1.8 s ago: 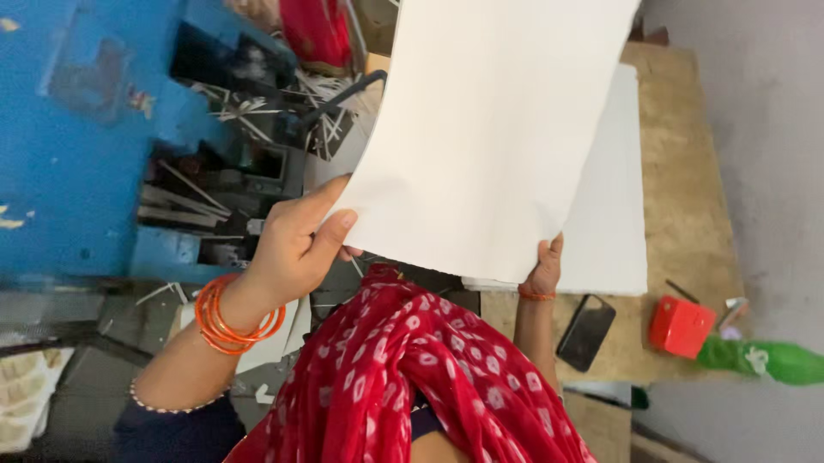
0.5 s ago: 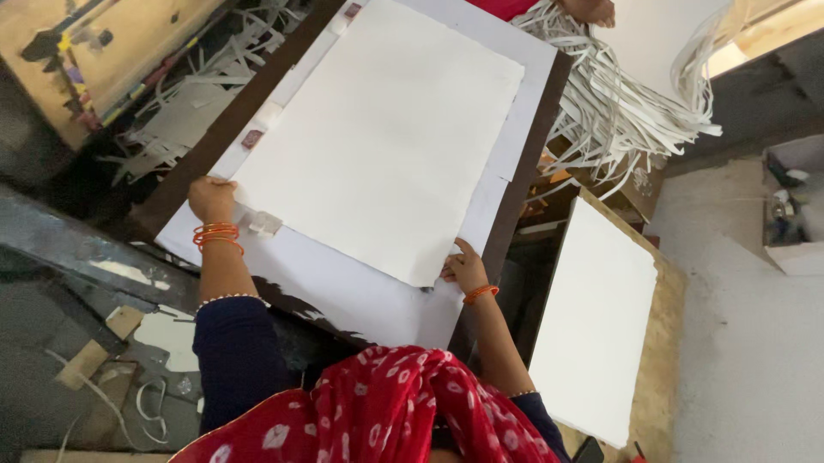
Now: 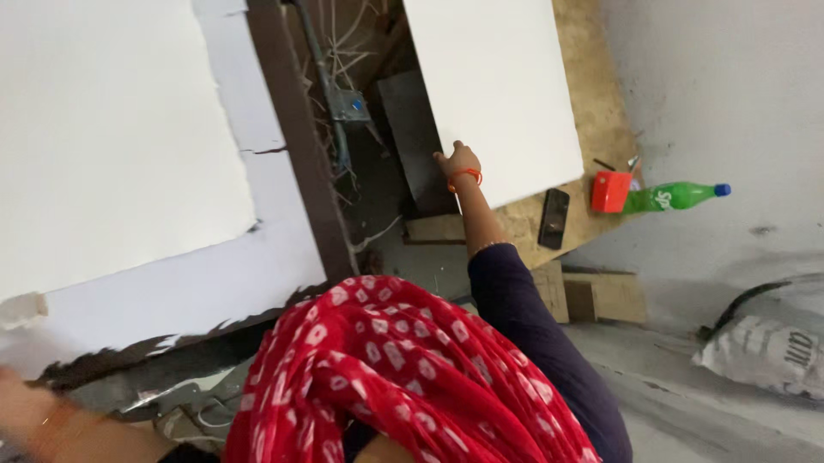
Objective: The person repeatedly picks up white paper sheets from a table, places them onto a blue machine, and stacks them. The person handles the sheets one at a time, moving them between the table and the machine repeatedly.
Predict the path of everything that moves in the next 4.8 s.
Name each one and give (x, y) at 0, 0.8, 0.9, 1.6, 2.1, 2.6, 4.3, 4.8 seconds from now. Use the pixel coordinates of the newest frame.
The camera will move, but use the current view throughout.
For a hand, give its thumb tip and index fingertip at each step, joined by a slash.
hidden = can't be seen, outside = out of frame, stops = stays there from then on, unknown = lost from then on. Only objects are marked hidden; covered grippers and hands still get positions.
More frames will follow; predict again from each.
white paper sheet: (496, 84) (508, 137) (507, 138) (501, 118) (453, 87) outside hidden hidden
white paper sheet: hidden hidden hidden hidden hidden (541, 73) (526, 109) (535, 132)
right hand: (422, 149)/(447, 137) (458, 184)/(468, 165) (458, 183)/(468, 164) (464, 168)/(472, 155) (521, 190)/(525, 186) (485, 87)/(480, 67) (465, 168)/(477, 152) (464, 172)/(479, 162)

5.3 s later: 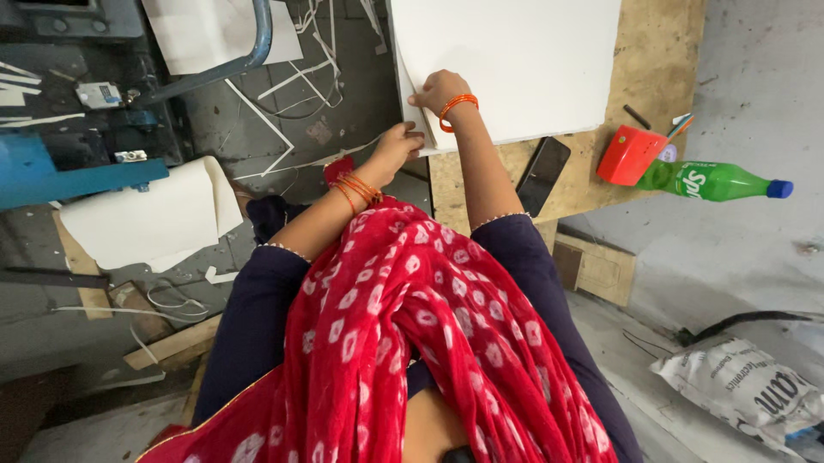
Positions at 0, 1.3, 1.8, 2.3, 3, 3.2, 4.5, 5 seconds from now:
white paper sheet: (509, 51) (490, 4) (496, 8) outside outside outside (502, 4) (499, 31)
left hand: (431, 128)/(428, 111) (388, 106)/(397, 95) (403, 101)/(412, 97) (385, 106)/(388, 87) (298, 103)/(301, 86) (338, 65)/(348, 37) (443, 110)/(446, 88) (437, 125)/(434, 100)
right hand: (398, 101)/(421, 87) (487, 144)/(498, 137) (392, 138)/(418, 84) (439, 121)/(464, 88) (484, 136)/(485, 128) (468, 133)/(473, 119) (406, 99)/(434, 68) (403, 112)/(430, 78)

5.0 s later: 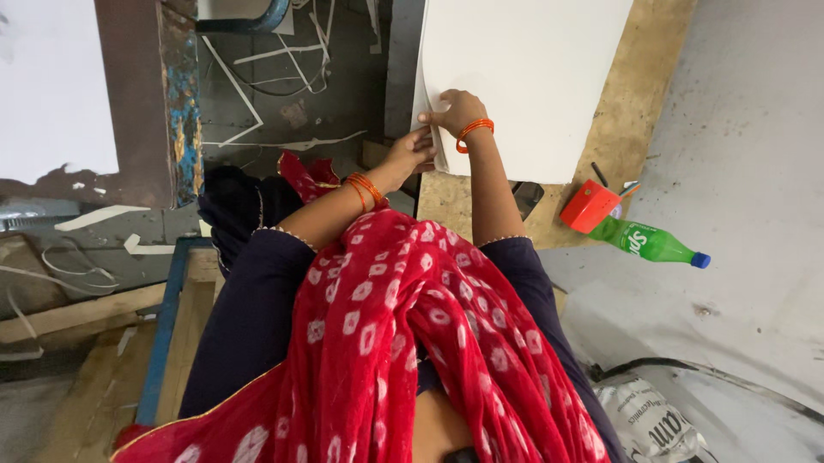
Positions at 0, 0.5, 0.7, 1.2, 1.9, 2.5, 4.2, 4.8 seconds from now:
white paper sheet: (521, 71) (521, 68) (522, 70) (512, 76) (513, 12) outside hidden hidden
white paper sheet: hidden hidden hidden hidden hidden (561, 17) (493, 40) (490, 75)
left hand: (445, 141)/(445, 117) (437, 141)/(439, 117) (436, 141)/(440, 116) (424, 144)/(431, 117) (368, 128)/(375, 112) outside outside (386, 141)/(392, 129)
right hand: (412, 120)/(442, 95) (412, 118)/(436, 95) (413, 116)/(435, 96) (413, 119)/(430, 96) (506, 148)/(521, 142) (446, 118)/(460, 91) (372, 123)/(410, 96) (368, 126)/(399, 108)

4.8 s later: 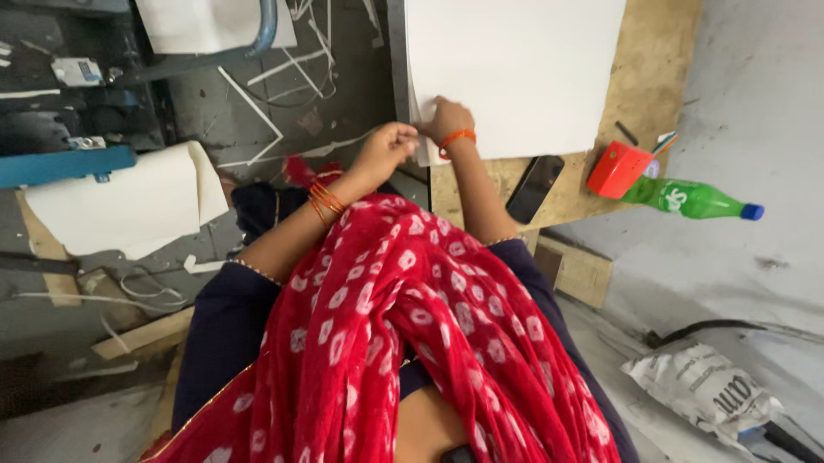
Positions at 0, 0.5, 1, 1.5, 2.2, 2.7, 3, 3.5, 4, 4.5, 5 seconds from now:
white paper sheet: (512, 58) (522, 59) outside outside outside outside stops
white paper sheet: hidden hidden hidden outside outside outside (534, 3) (528, 62) (525, 12) outside outside
left hand: (423, 137)/(426, 126) (447, 130)/(452, 123) (334, 113)/(338, 98) outside outside unknown
right hand: (403, 125)/(429, 103) (420, 121)/(442, 99) (499, 140)/(534, 124) (489, 76)/(505, 40) outside (404, 29)/(432, 24) (409, 89)/(448, 76) (429, 102)/(451, 85) (451, 90)/(467, 74) (484, 139)/(488, 134) outside

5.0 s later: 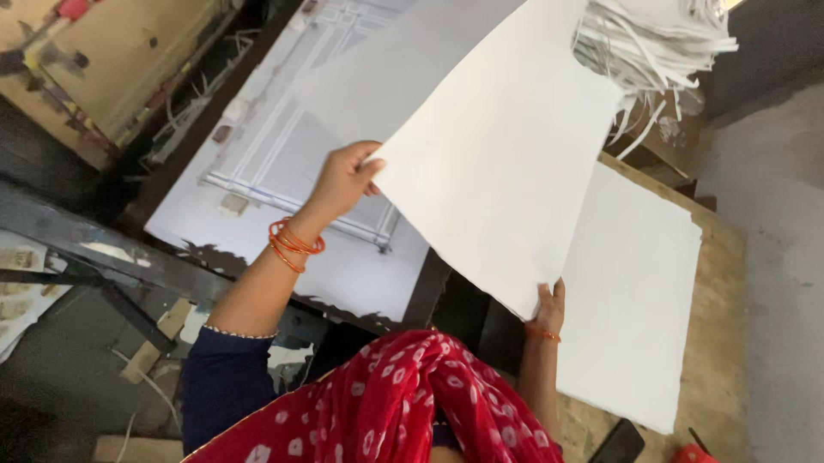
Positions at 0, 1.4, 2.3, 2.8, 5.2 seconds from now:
white paper sheet: (502, 148) (221, 89) (221, 89) (221, 89) hidden
white paper sheet: (628, 289) (628, 289) (613, 330) (623, 304) hidden
left hand: (385, 163)/(392, 151) outside (484, 314)/(490, 301) (549, 374)/(554, 361) unknown
right hand: (541, 282)/(552, 264) (479, 213)/(482, 206) (514, 343)/(532, 353) (538, 340)/(544, 340) (520, 329)/(558, 341)

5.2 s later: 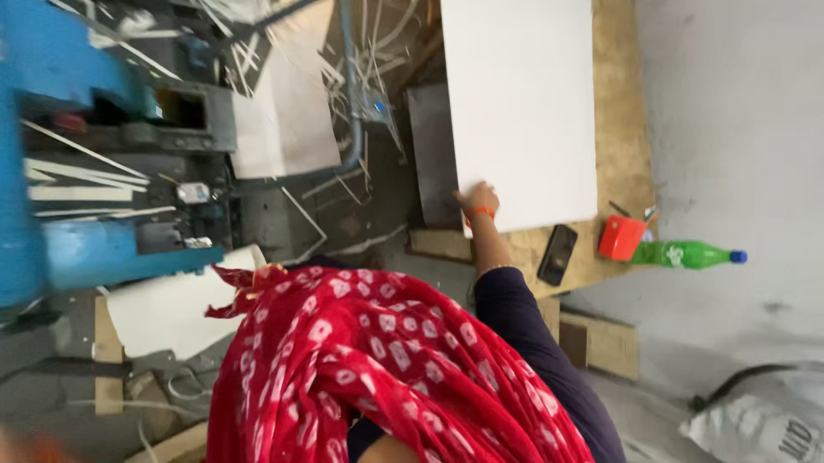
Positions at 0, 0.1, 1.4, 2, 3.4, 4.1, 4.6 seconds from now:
white paper sheet: (521, 103) (526, 136) (495, 126) outside hidden hidden (96, 46)
white paper sheet: hidden hidden hidden (539, 93) (527, 107) (538, 163) (485, 110)
right hand: (445, 185)/(483, 178) (449, 195)/(474, 197) (514, 227)/(514, 221) (428, 46)/(428, 15) (453, 186)/(485, 168) (461, 194)/(474, 180) (529, 216)/(543, 206)

